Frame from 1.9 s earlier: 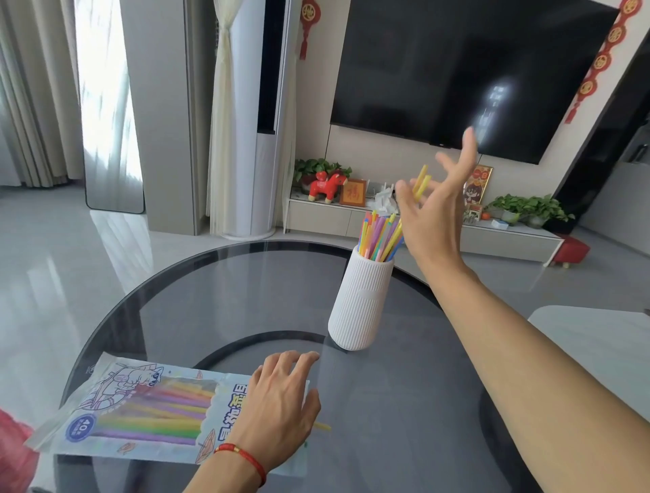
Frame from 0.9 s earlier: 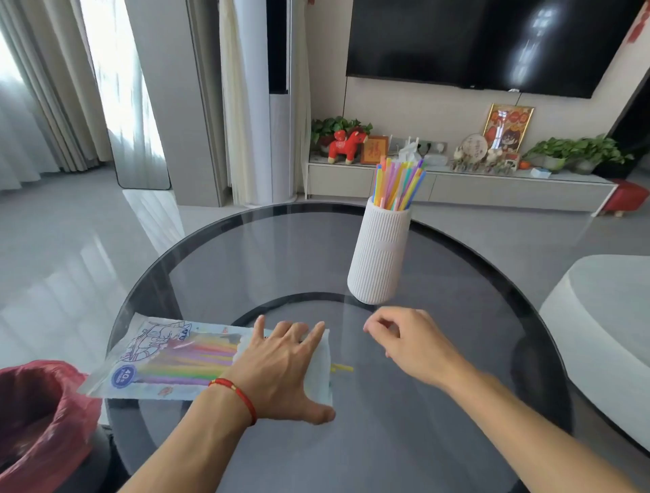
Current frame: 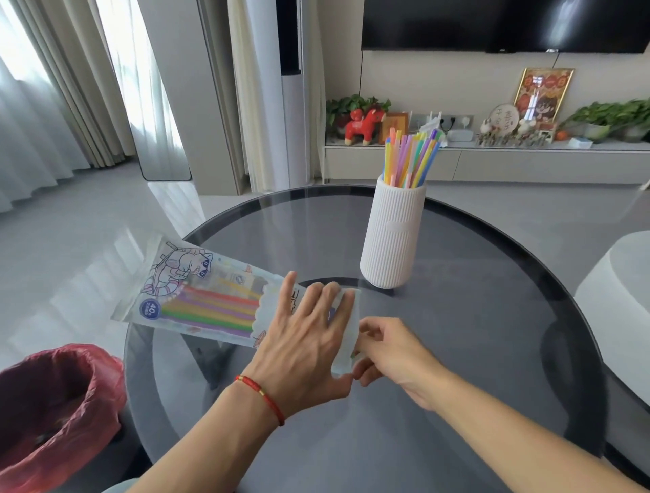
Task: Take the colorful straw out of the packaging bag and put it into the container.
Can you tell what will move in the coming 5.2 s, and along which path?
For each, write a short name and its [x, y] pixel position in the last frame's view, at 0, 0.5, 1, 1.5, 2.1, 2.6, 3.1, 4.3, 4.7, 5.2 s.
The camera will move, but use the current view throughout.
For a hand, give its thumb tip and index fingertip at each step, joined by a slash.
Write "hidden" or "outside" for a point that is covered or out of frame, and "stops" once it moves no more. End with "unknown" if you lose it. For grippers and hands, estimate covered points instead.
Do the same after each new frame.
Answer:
light blue plastic straw packaging bag: [242, 303] [235, 328] [219, 338] [211, 343] [220, 348] [219, 343] [214, 340] [213, 338] [213, 336] [227, 323]
bunch of yellow, pink and purple straws: hidden [352, 330] [346, 320] [371, 323] [428, 308] [425, 253] [524, 176] [409, 164] hidden hidden
bunch of green, purple, yellow and pink straws: hidden hidden hidden [355, 367] [355, 367] [355, 367] [355, 367] [355, 367] [355, 367] [349, 355]
left hand: [355, 377]/[343, 297] [349, 370]/[337, 292] [355, 356]/[337, 311] [350, 348]/[330, 326] [348, 335]/[336, 334] [343, 338]/[345, 327] [343, 332]/[352, 305] [332, 326]/[342, 303] [329, 405]/[332, 304] [327, 375]/[332, 300]
right hand: [348, 335]/[341, 345] [365, 324]/[360, 321] [390, 312]/[387, 306] [431, 314]/[426, 305] [389, 304]/[381, 312] [405, 262]/[416, 278] [457, 187]/[443, 205] [407, 129]/[416, 81] [410, 188]/[402, 163] [388, 372]/[394, 359]

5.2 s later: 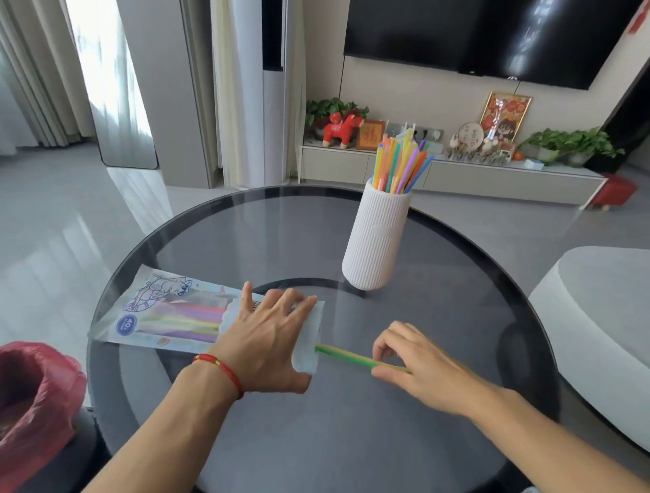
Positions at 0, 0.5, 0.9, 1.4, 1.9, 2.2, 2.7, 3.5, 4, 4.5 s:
light blue plastic straw packaging bag: [208, 320] [225, 288] [253, 300] [211, 309] [188, 344] [182, 344] [186, 352] [202, 346] stops
bunch of green, purple, yellow and pink straws: [340, 354] [355, 343] [353, 339] [350, 335] [373, 341] [391, 305] [431, 295] [442, 266] [450, 280] [452, 287]
left hand: [311, 374]/[317, 300] [300, 376]/[329, 300] [320, 375]/[358, 297] [289, 360]/[311, 278] [353, 339]/[335, 335] [344, 314]/[325, 324] [353, 339]/[350, 308] [345, 335]/[343, 311] [343, 338]/[342, 313] [342, 341]/[341, 315]
right hand: [369, 371]/[375, 358] [337, 345]/[350, 342] [352, 330]/[344, 345] [367, 329]/[363, 339] [391, 334]/[389, 335] [409, 317]/[439, 351] [405, 279]/[399, 301] [402, 283]/[411, 299] [410, 275]/[412, 296] [408, 274]/[409, 294]

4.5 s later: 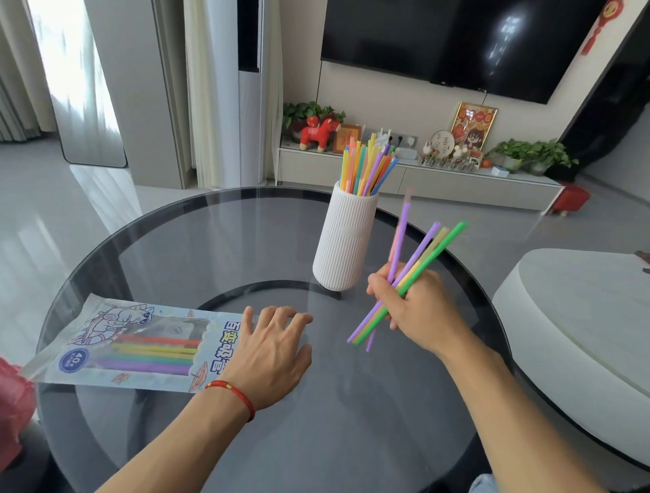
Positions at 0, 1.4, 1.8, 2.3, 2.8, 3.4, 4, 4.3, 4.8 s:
light blue plastic straw packaging bag: [165, 349] [172, 336] [172, 335] [165, 360] [193, 271] [205, 247] [167, 344] [184, 348] [191, 350]
bunch of green, purple, yellow and pink straws: [402, 283] [372, 131] [354, 180] hidden hidden hidden hidden hidden hidden
bunch of teal, purple and yellow straws: [150, 359] [150, 359] [150, 359] [160, 354] [179, 298] [206, 277] [386, 301] [418, 316] [283, 279]
red straw: [162, 341] [162, 341] [162, 341] [176, 340] [197, 288] [194, 261] [139, 347] [164, 352] [164, 352]
left hand: [310, 340]/[309, 314] [308, 321]/[311, 297] [311, 335]/[308, 299] [288, 392]/[281, 301] [266, 336]/[323, 282] [257, 315]/[325, 264] [252, 366]/[265, 271] [319, 349]/[297, 275] [254, 295]/[245, 305]
right hand: [373, 273]/[373, 293] [359, 119]/[390, 109] [355, 152]/[353, 126] [336, 319]/[328, 315] [315, 317]/[290, 336] [315, 318]/[309, 316] [431, 297]/[428, 295] [466, 313]/[458, 309] [362, 336]/[354, 333]

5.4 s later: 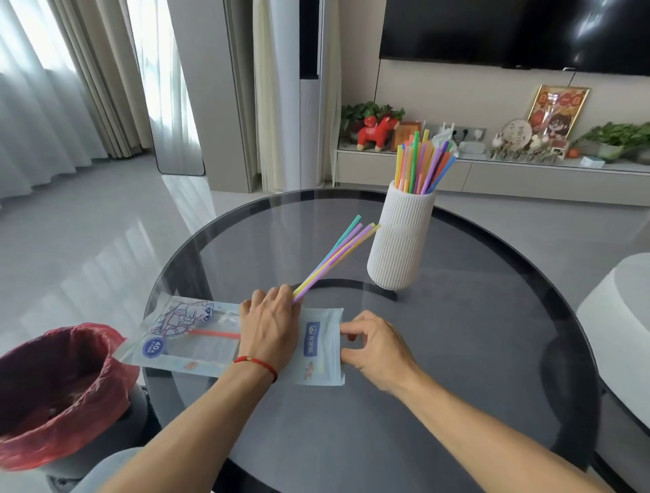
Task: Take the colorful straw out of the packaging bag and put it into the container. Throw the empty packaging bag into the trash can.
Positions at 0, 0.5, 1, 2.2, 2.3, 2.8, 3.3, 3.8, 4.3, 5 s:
light blue plastic straw packaging bag: [236, 342] [233, 347] [245, 329] [245, 329] [245, 329] [245, 329] [245, 329] [245, 329] [248, 324] [173, 317]
bunch of teal, purple and yellow straws: [313, 278] [317, 278] [418, 298] [544, 206] [568, 169] [451, 112] [423, 141] [411, 171] hidden hidden
red straw: [236, 335] [354, 322] [453, 314] [555, 190] [575, 154] [439, 95] [428, 99] hidden hidden hidden
left hand: [296, 297]/[289, 309] [297, 300]/[288, 314] [389, 329]/[381, 340] [366, 318]/[364, 307] [363, 308]/[365, 299] [346, 309]/[347, 300] [342, 308]/[346, 295] [338, 307]/[344, 294] [319, 314]/[323, 301] [186, 346]/[179, 338]
right hand: [327, 347]/[323, 327] [426, 306]/[422, 314] [526, 264]/[517, 269] [493, 197]/[489, 219] [509, 160]/[499, 183] [418, 135]/[432, 155] [415, 100]/[490, 13] [406, 141]/[410, 117] [418, 150]/[412, 137] [237, 310]/[243, 320]

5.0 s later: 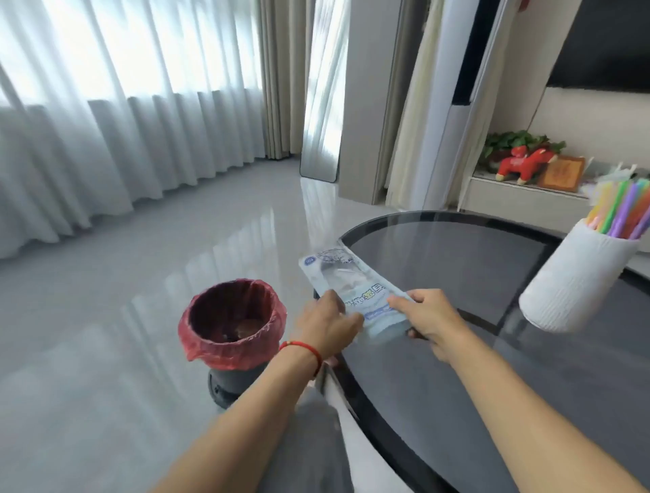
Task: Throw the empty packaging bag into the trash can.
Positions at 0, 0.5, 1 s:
light blue plastic straw packaging bag: [357, 290] [234, 315] [239, 327]
left hand: [358, 316]/[348, 309] [223, 321]/[227, 317] [211, 321]/[211, 319]
right hand: [391, 301]/[392, 311] [263, 288]/[266, 305] [298, 303]/[288, 309]

